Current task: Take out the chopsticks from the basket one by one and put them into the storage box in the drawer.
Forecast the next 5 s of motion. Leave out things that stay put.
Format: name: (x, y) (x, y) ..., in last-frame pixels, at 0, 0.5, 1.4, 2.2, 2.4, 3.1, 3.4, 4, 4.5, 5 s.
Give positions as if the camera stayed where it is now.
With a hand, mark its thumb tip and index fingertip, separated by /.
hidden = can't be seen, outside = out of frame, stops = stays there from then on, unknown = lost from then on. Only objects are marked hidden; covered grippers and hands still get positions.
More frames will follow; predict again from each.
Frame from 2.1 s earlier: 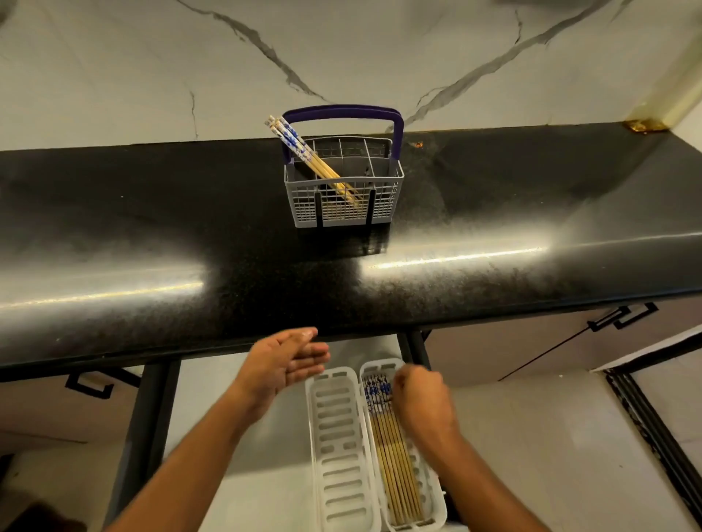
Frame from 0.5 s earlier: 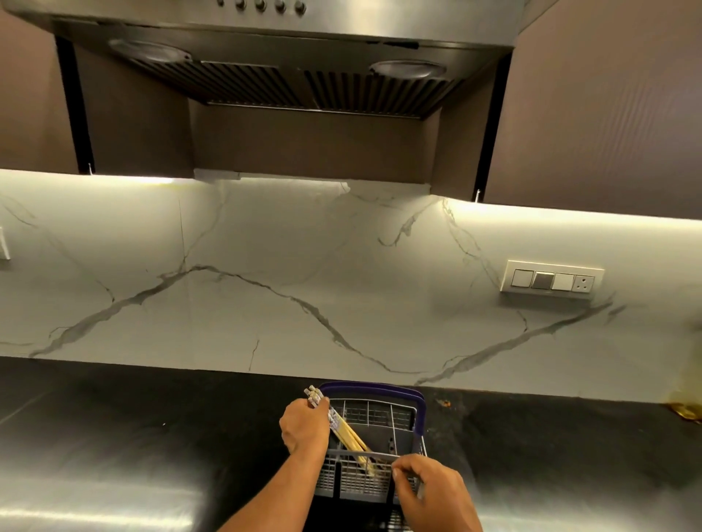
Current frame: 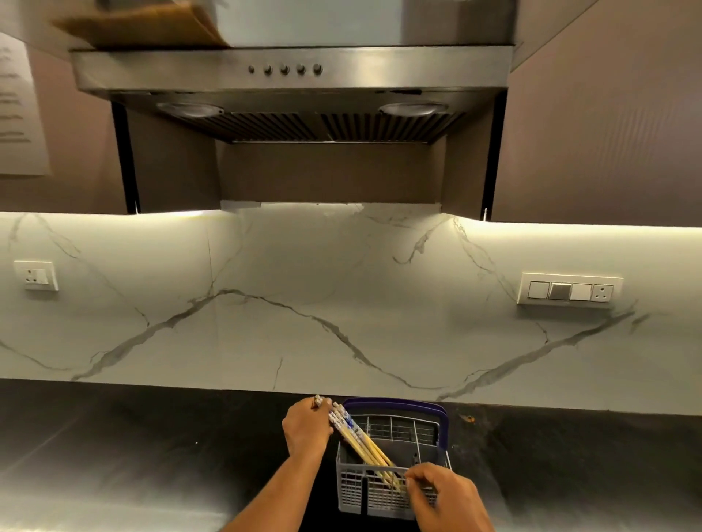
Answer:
pair of wooden chopsticks with blue-white tops: (360, 441) (340, 370) outside outside outside outside outside hidden hidden hidden
left hand: (326, 402)/(330, 409) (317, 310)/(322, 296) outside outside outside outside outside outside (345, 455)/(343, 463) (347, 425)/(348, 431)
right hand: (401, 482)/(399, 474) (364, 422)/(363, 409) outside outside outside outside outside outside outside outside

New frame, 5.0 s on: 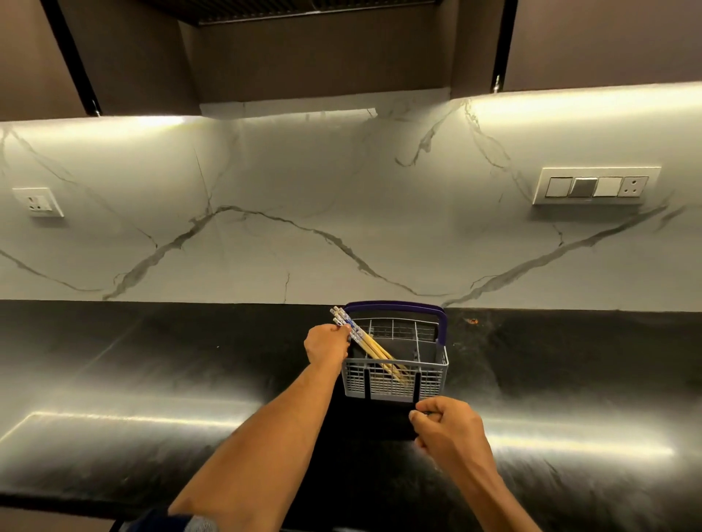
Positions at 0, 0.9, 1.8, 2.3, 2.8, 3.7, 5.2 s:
pair of wooden chopsticks with blue-white tops: (370, 344) (371, 335) (314, 397) (289, 420) outside outside hidden
left hand: (346, 326)/(347, 330) (351, 294)/(353, 297) (307, 318)/(313, 277) (283, 337)/(296, 307) (297, 494)/(309, 487) outside (329, 325)/(332, 328)
right hand: (415, 412)/(411, 419) (393, 399)/(389, 390) (318, 381)/(311, 378) (297, 408)/(290, 405) outside outside (362, 343)/(362, 342)

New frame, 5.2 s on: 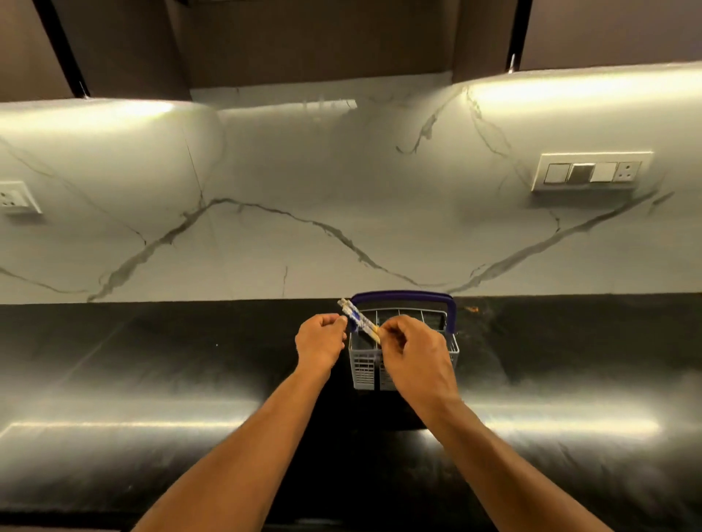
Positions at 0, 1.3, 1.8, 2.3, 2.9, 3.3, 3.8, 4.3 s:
pair of wooden chopsticks with blue-white tops: (375, 333) (397, 265) (362, 325) (359, 431) outside outside outside outside
left hand: (341, 316)/(345, 319) (383, 206)/(387, 211) (363, 230)/(375, 198) (361, 347)/(372, 322) outside outside outside outside
right hand: (381, 331)/(381, 331) (394, 290)/(385, 285) (362, 327)/(351, 328) (364, 437)/(358, 436) outside outside outside outside

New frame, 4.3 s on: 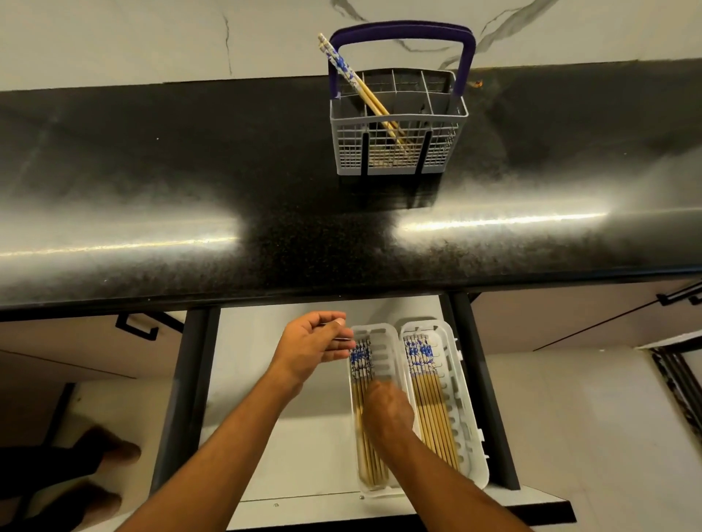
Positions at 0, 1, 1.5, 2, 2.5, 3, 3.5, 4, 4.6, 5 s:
pair of wooden chopsticks with blue-white tops: hidden (371, 94) (379, 93) outside outside outside (362, 158) (385, 384) (380, 406) (378, 405)
left hand: (340, 322)/(345, 319) (342, 55)/(333, 86) (338, 55)/(345, 71) outside outside outside (346, 38)/(360, 4) (352, 325)/(352, 321) (334, 341)/(342, 347) (328, 335)/(335, 337)
right hand: (367, 400)/(371, 395) (377, 94)/(380, 115) (418, 113)/(416, 133) outside outside outside (365, 170)/(357, 174) (382, 384)/(372, 386) (376, 393)/(378, 389) (373, 395)/(375, 384)

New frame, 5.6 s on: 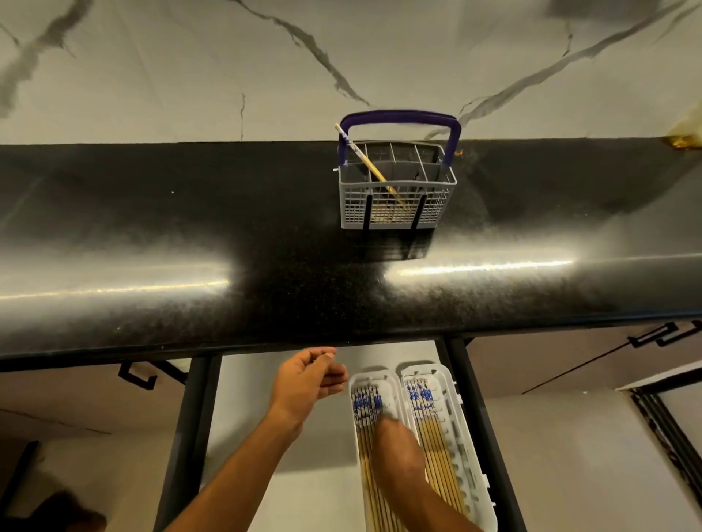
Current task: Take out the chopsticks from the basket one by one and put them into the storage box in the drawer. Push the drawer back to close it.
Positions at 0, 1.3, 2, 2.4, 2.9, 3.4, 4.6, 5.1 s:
pair of wooden chopsticks with blue-white tops: (371, 167) (377, 168) (414, 132) (384, 186) (391, 366) (390, 448) (387, 455) hidden
left hand: (330, 355)/(337, 354) (342, 125)/(341, 126) (394, 8)/outside (366, 61)/(377, 53) (379, 284)/(387, 276) (360, 407)/(354, 405) (358, 382)/(353, 385) outside
right hand: (379, 433)/(375, 425) (452, 186)/(444, 191) (421, 140)/(410, 135) (389, 204)/(379, 208) (391, 378)/(391, 397) (391, 443)/(393, 444) (385, 462)/(387, 462) (460, 501)/(456, 488)

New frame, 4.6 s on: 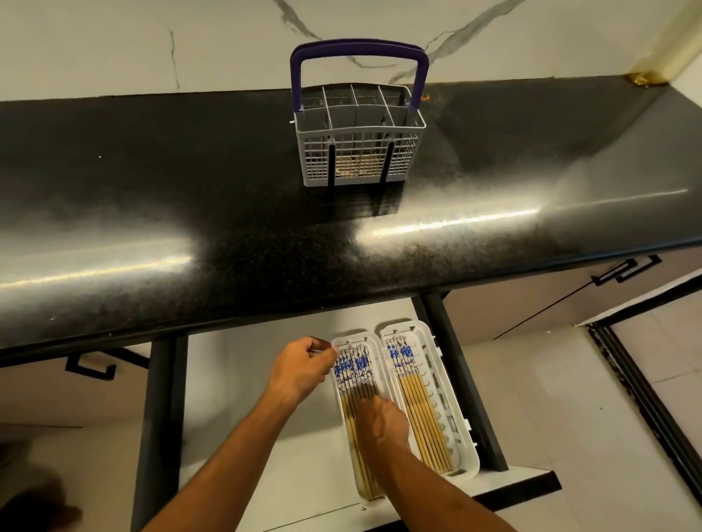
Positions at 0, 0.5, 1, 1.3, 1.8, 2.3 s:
white drawer with dark front edge: (313, 420) (313, 420) (328, 409) (319, 381) (313, 344) (328, 331)
left hand: (335, 349)/(331, 352) (328, 521)/(320, 511) (291, 526)/(309, 524) (293, 506)/(287, 487) (280, 390)/(266, 324) (268, 344)/(269, 277)
right hand: (369, 422)/(371, 422) (445, 451)/(440, 439) (533, 468)/(531, 469) (515, 465)/(507, 429) (470, 343)/(466, 302) (442, 308)/(439, 261)

